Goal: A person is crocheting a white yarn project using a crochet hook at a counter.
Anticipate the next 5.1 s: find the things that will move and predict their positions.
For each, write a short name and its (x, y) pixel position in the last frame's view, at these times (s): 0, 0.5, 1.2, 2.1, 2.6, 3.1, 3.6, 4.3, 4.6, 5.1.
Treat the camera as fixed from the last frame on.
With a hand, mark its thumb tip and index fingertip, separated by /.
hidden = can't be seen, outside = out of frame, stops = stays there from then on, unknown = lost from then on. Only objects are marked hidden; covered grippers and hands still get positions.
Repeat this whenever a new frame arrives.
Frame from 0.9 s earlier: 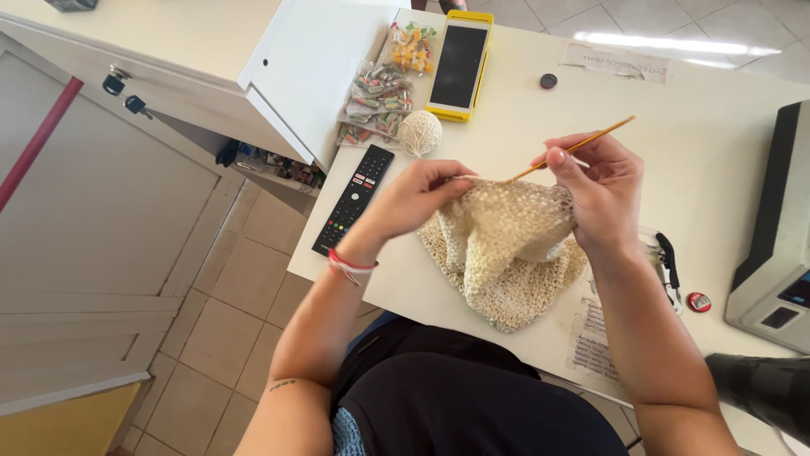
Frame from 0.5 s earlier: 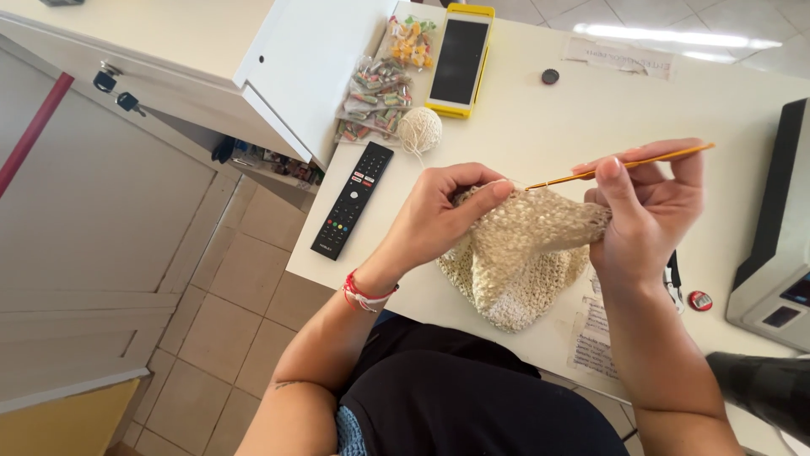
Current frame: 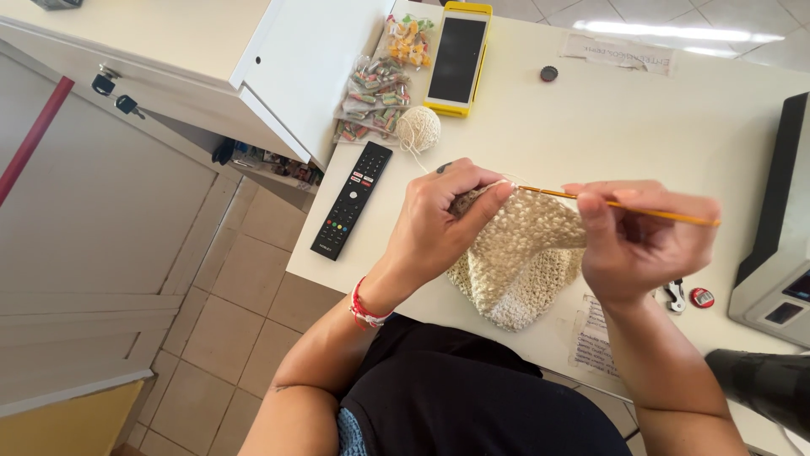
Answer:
orange crochet hook: (618, 205) (602, 200) (593, 232) (648, 184) (628, 180) (618, 251) (658, 199) (605, 221) (648, 192) (614, 185)
cream crocheted piece: (519, 253) (521, 255) (517, 258) (523, 272) (525, 264) (522, 267) (525, 262) (520, 269) (521, 279) (521, 279)
left hand: (505, 190)/(508, 189) (518, 205)/(533, 198) (513, 185)/(511, 172) (538, 255)/(555, 255) (539, 230)/(538, 224) (532, 222)/(518, 210) (525, 214)/(536, 197) (535, 231)/(547, 207) (540, 268)/(557, 259) (530, 257)/(534, 268)
right hand: (588, 194)/(633, 199) (580, 189)/(622, 202) (568, 219)/(601, 231) (653, 184)/(670, 164) (638, 172)/(647, 169) (595, 241)/(609, 243) (654, 188)/(678, 187) (594, 214)/(622, 219) (651, 196)/(658, 176) (625, 170)/(627, 167)

